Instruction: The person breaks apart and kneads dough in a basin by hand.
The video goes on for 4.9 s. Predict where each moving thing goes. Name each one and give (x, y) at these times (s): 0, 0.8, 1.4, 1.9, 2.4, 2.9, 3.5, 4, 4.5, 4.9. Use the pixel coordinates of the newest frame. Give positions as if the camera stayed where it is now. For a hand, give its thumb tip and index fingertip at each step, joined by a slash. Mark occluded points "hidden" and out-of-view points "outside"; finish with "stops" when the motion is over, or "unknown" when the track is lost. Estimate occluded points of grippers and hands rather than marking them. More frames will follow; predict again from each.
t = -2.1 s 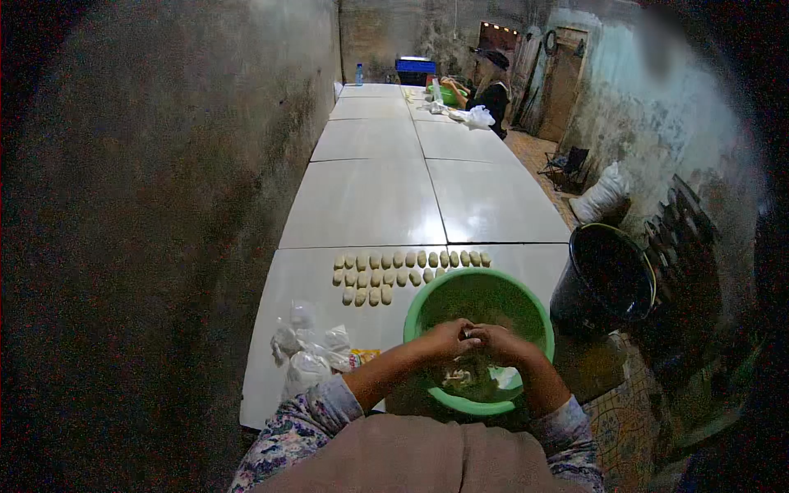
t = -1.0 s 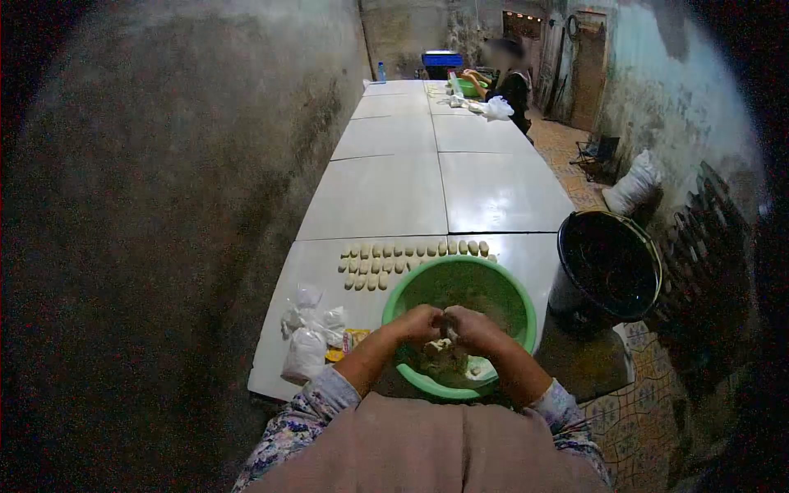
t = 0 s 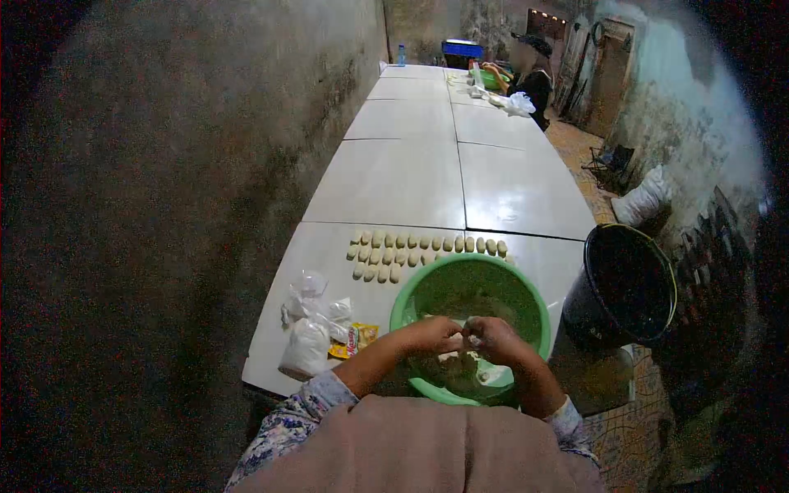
green plastic basin: (470, 329) (486, 345) (482, 342) (483, 342) (484, 342) (483, 343) (489, 333) (479, 331) stops
large crumbly dough lump: (454, 365) (469, 384) (470, 384) (470, 384) (468, 371) (471, 375) (457, 369) stops
small dough piece: (465, 335) (479, 372) (482, 366) (482, 365) (469, 341) (471, 348) (488, 325) (476, 329) (481, 329) (496, 333)
left hand: (461, 342)/(461, 337) (470, 374)/(471, 367) (480, 370)/(473, 365) (474, 370)/(468, 369) (463, 346)/(468, 333) (471, 353)/(474, 345) (490, 322)/(490, 317) (482, 326)/(477, 324) (483, 327)/(479, 325) (484, 332)/(488, 319)
right hand: (470, 340)/(469, 331) (488, 379)/(482, 372) (486, 373)/(487, 363) (487, 374)/(489, 366) (497, 365)/(486, 354) (507, 337)/(512, 359) (478, 357)/(469, 362) (489, 340)/(492, 337) (502, 338)/(507, 319) (503, 335)/(501, 329)

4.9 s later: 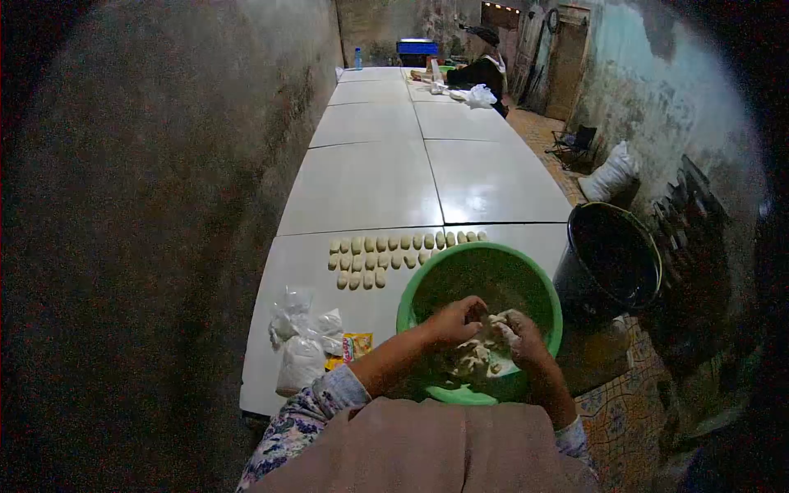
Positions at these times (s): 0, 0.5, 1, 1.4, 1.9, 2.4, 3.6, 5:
green plastic basin: (480, 323) (480, 323) (480, 324) (480, 325) (482, 327) (481, 327) (476, 334) (475, 345)
large crumbly dough lump: (470, 359) (470, 359) (470, 359) (470, 359) (470, 359) (470, 359) (466, 372) (448, 379)
small dough piece: (493, 323) (496, 328) (492, 332) (492, 337) (483, 347) (485, 340) (479, 332) (472, 300)
left hand: (481, 324)/(483, 310) (483, 329)/(496, 315) (486, 336)/(490, 322) (486, 340)/(484, 330) (484, 349)/(482, 342) (476, 345)/(483, 340) (484, 330)/(466, 342) (467, 294)/(474, 293)
right hand: (501, 324)/(498, 319) (497, 323)/(497, 328) (494, 330)/(495, 332) (497, 336)/(496, 332) (488, 350)/(488, 352) (496, 331)/(496, 330) (494, 377)/(491, 370) (482, 301)/(475, 305)

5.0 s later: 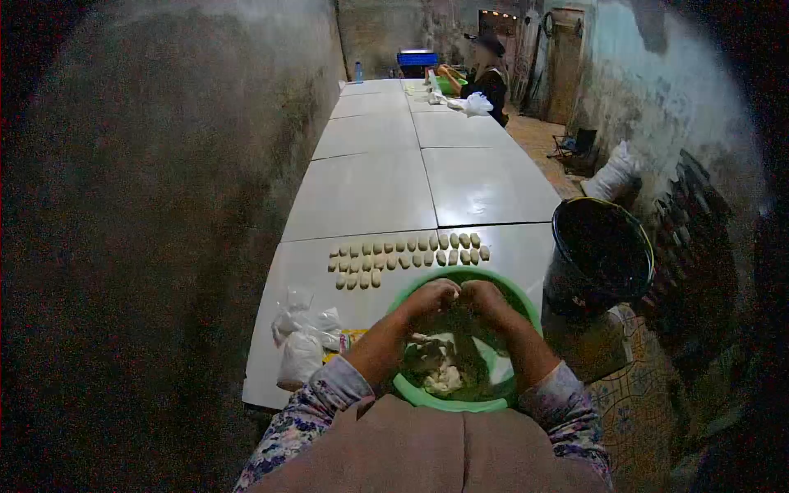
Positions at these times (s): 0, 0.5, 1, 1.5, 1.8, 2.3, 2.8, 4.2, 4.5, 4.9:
left hand: (453, 288)/(460, 287) (447, 281)/(448, 291) (450, 270)/(457, 278) (455, 278)/(454, 280) (460, 279)/(468, 290) (451, 279)/(458, 289) (456, 281)/(457, 292) (457, 287)/(458, 299) (454, 291)/(457, 296) (449, 267)/(466, 289)
right hand: (466, 293)/(461, 297) (457, 300)/(459, 286) (466, 285)/(466, 278) (464, 288)/(466, 271) (468, 288)/(470, 280) (465, 291)/(463, 281) (467, 284)/(465, 282) (459, 289)/(463, 288) (463, 295)/(462, 289) (467, 289)/(467, 279)

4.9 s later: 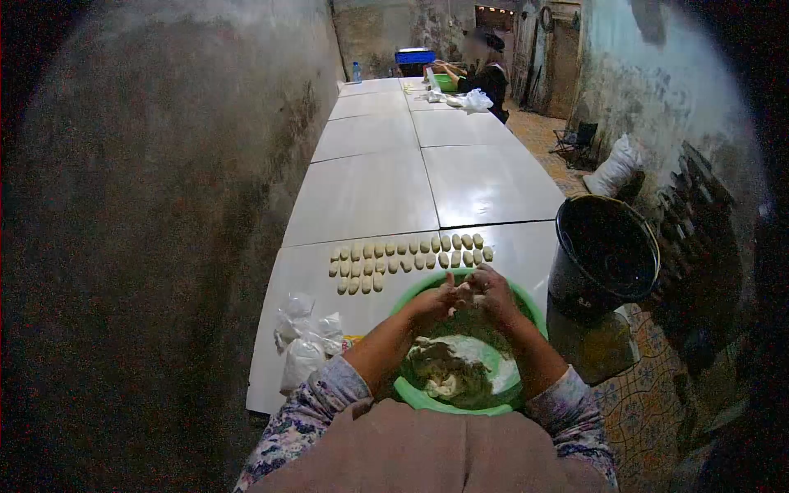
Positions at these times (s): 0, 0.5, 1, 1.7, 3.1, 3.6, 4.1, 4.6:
left hand: (450, 270)/(468, 292) (457, 280)/(458, 298) (459, 280)/(468, 286) (459, 281)/(466, 290) (464, 295)/(466, 290) (463, 292)/(471, 290) (461, 297)/(465, 293) (460, 288)/(464, 290)
right hand: (470, 293)/(469, 283) (466, 296)/(462, 284) (468, 284)/(471, 281) (467, 288)/(469, 275) (469, 282)/(468, 283) (467, 276)/(466, 278) (467, 283)/(467, 279) (469, 272)/(469, 273)

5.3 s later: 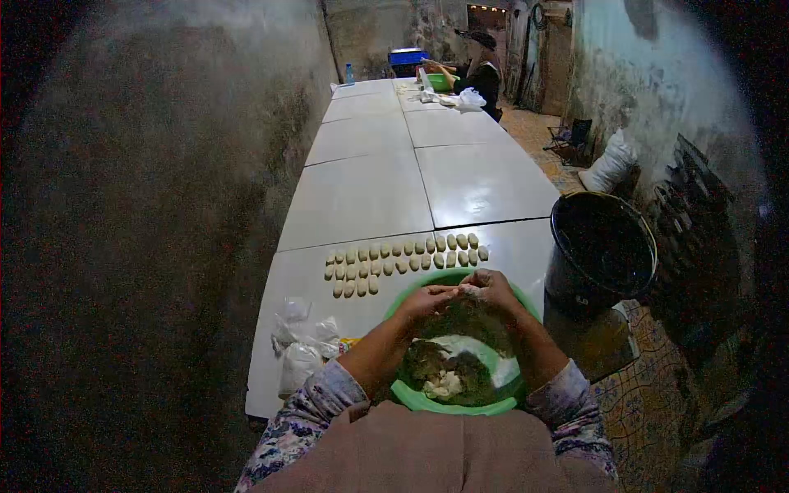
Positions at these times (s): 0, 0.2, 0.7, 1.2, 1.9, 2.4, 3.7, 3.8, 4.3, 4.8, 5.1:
left hand: (458, 287)/(459, 288) (457, 286)/(459, 287) (452, 281)/(461, 285) (455, 282)/(461, 291) (453, 281)/(460, 282) (450, 273)/(464, 280) (457, 286)/(452, 287) (458, 287)/(454, 288) (457, 290)/(455, 286) (451, 278)/(451, 275) (457, 284)/(454, 273)
right hand: (461, 282)/(464, 284) (467, 273)/(466, 277) (461, 279)/(458, 276) (461, 284)/(455, 275) (458, 260)/(444, 264) (468, 294)/(459, 274) (459, 286)/(459, 284) (462, 283)/(463, 283) (462, 286)/(463, 283) (467, 284)/(462, 270) (465, 280)/(463, 273)

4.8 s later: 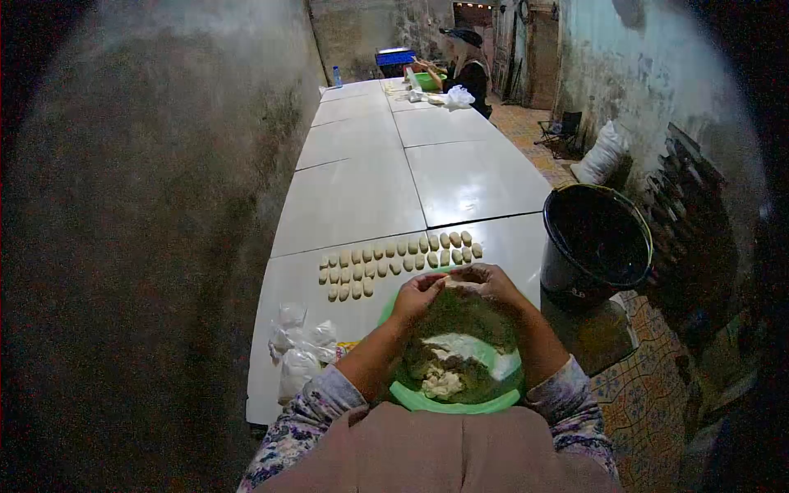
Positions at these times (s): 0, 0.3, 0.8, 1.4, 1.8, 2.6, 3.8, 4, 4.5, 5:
large crumbly dough lump: (439, 376) (439, 376) (439, 376) (439, 376) (438, 359) (439, 359) (441, 368) stops
small dough piece: (448, 281) (451, 282) (453, 280) (388, 258) (308, 275) (321, 290) stops
left hand: (445, 277)/(444, 274) (451, 283)/(448, 272) (452, 281)/(450, 274) (390, 251)/(392, 242) (309, 269)/(306, 264) (320, 285)/(318, 284) (439, 317)/(436, 302) (436, 322)/(432, 300) (441, 330)/(439, 326) (443, 333)/(437, 324)
right hand: (461, 283)/(455, 268) (458, 279)/(456, 271) (468, 263)/(461, 266) (456, 272)/(456, 265) (436, 314)/(434, 316) (435, 344)/(437, 335) (443, 319)/(443, 311) (440, 318)/(442, 312) (442, 323)/(440, 312) (439, 325)/(436, 306)

